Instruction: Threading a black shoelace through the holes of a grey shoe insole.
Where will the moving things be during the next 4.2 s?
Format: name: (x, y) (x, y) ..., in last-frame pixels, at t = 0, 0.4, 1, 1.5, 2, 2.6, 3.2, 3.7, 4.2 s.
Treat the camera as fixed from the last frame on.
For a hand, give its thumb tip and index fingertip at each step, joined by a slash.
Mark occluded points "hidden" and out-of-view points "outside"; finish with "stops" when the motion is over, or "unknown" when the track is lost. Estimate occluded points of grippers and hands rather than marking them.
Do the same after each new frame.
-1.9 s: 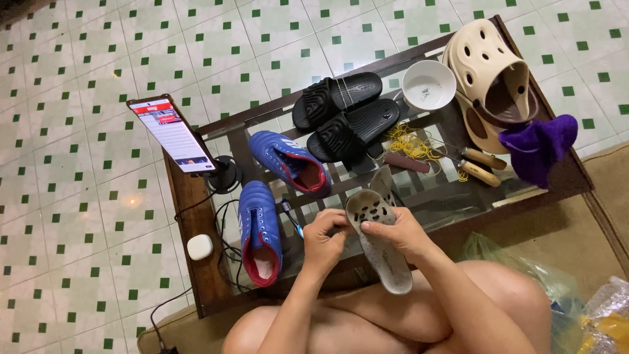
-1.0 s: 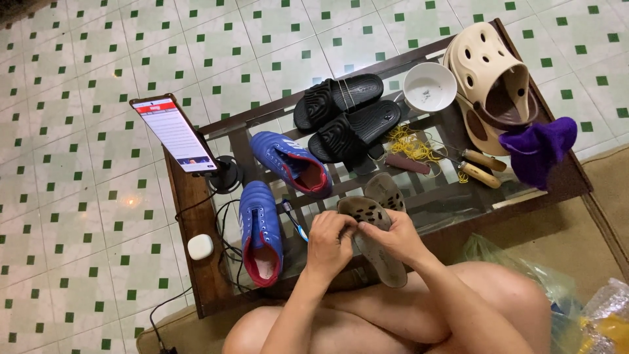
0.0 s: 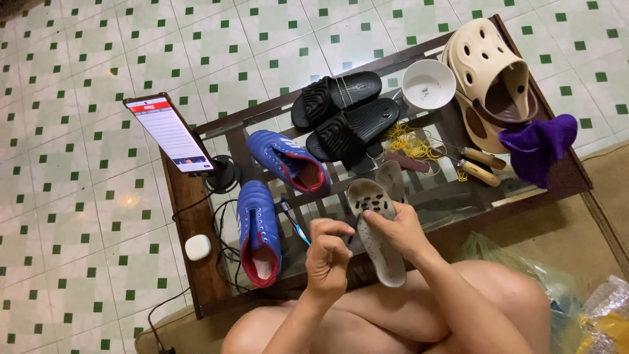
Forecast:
black shoelace: (353, 233) (369, 228) (356, 246) (347, 218) (349, 219) (353, 222) (354, 223) (362, 223) (343, 217)
left hand: (352, 249)/(346, 253) (340, 231)/(355, 238) (352, 258)/(358, 255) (346, 222)/(345, 221) (349, 225)/(344, 222) (353, 229)/(351, 226) (345, 226)/(336, 207) (347, 229)/(349, 223) (327, 220)/(328, 214)
right hand: (369, 216)/(370, 220) (376, 214)/(375, 218) (372, 218)/(371, 215) (360, 225)/(367, 221) (360, 226)/(366, 220) (358, 226)/(364, 221) (358, 226)/(364, 221) (363, 223)/(368, 220) (370, 221)/(375, 219)

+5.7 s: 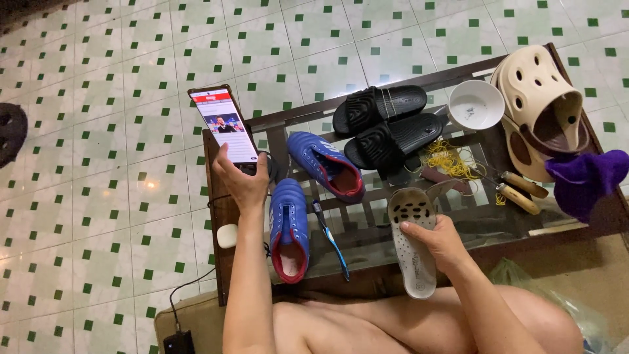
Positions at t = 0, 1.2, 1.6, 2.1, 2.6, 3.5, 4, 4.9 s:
left hand: (266, 153)/(227, 141) (262, 159)/(229, 159) (262, 160)/(228, 158) (266, 159)/(220, 150) (265, 160)/(214, 149) (392, 235)/(400, 231) (369, 234)/(384, 234) (393, 241)/(391, 250)
right hand: (400, 224)/(409, 229) (403, 227)/(411, 229) (402, 227)/(410, 230) (402, 228)/(410, 230) (398, 226)/(408, 231) (403, 231)/(410, 230) (413, 221)/(420, 224) (407, 233)/(412, 228)

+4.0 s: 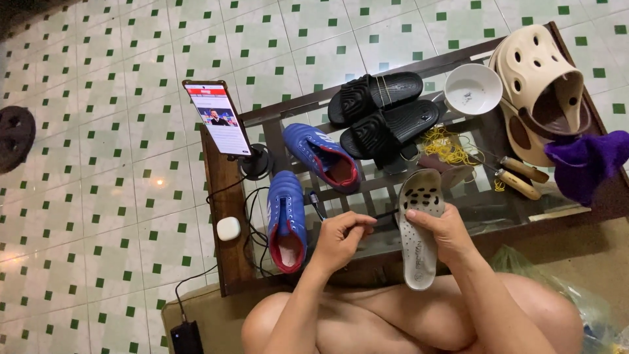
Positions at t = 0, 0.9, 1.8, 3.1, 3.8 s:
grey perforated insole: (419, 230) (413, 235) (407, 233) (402, 240) (404, 238)
black shoelace: (384, 215) (386, 227) (381, 218) (372, 228) (377, 218)
left hand: (361, 224)/(375, 223) (385, 231)/(383, 240) (377, 218)/(381, 223) (374, 226)/(374, 235) (375, 216)/(377, 229)
right hand: (406, 210)/(414, 213) (400, 223)/(406, 218) (398, 220)/(403, 220) (390, 221)/(397, 225) (391, 218)/(401, 224)

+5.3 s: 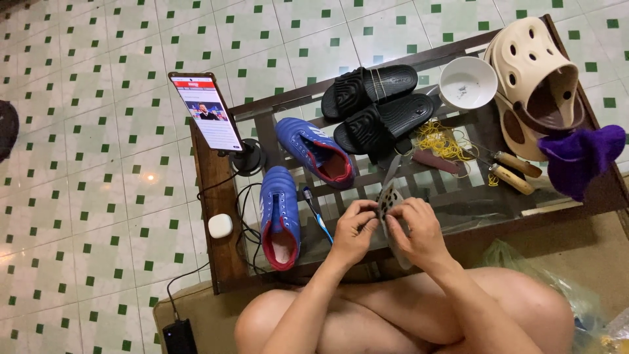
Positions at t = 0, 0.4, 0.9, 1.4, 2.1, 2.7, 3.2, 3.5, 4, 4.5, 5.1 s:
left hand: (378, 217)/(379, 223) (374, 206)/(373, 214) (387, 209)/(367, 188) (386, 207)/(386, 199) (377, 205)/(375, 207) (367, 202)/(364, 200) (366, 204)/(362, 200) (373, 207)/(368, 203) (377, 216)/(377, 209) (380, 213)/(381, 210) (377, 218)/(375, 217)
right hand: (387, 214)/(387, 216) (388, 210)/(390, 210) (393, 213)/(393, 213) (392, 208)/(386, 206) (400, 223)/(389, 229) (393, 235)/(380, 244) (392, 236)/(385, 239) (401, 210)/(395, 205) (386, 219)/(387, 207) (380, 229)/(386, 217) (387, 222)/(384, 216)

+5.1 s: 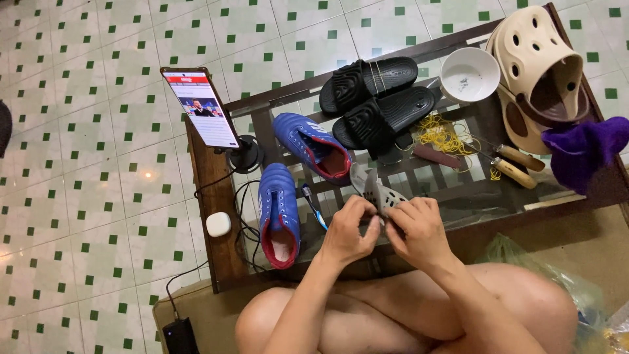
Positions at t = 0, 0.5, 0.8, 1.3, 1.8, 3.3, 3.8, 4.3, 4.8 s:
left hand: (376, 215)/(374, 214) (372, 221)/(368, 223) (370, 220)/(368, 226) (373, 216)/(375, 207) (372, 220)/(370, 218) (373, 224)/(371, 225) (372, 224)/(371, 225) (368, 221)/(364, 219) (354, 210)/(360, 217)

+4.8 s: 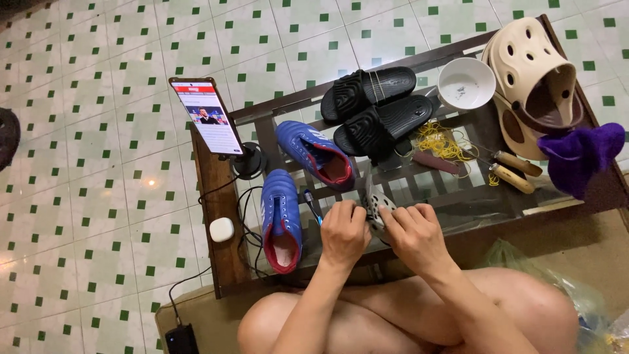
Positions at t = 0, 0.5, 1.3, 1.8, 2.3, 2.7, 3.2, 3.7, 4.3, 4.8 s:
grey perforated insole: (379, 216) (387, 212) (381, 216) (394, 227) (395, 229) (394, 229) (391, 229) (384, 225) (388, 225) (392, 232)
left hand: (355, 213)/(362, 220) (348, 234)/(356, 223) (375, 221)/(373, 223) (362, 216)/(365, 214) (372, 220)/(368, 215) (372, 214)/(365, 215) (376, 217)/(365, 217) (374, 213)/(360, 213) (377, 225)/(356, 211) (383, 226)/(373, 212)
right hand: (384, 218)/(379, 209) (394, 215)/(389, 208) (387, 224)/(380, 216) (396, 223)/(388, 220) (394, 223)/(386, 222) (390, 224)/(382, 222) (390, 224)/(381, 222) (387, 227)/(378, 219) (388, 223)/(386, 223) (392, 221)/(384, 219)

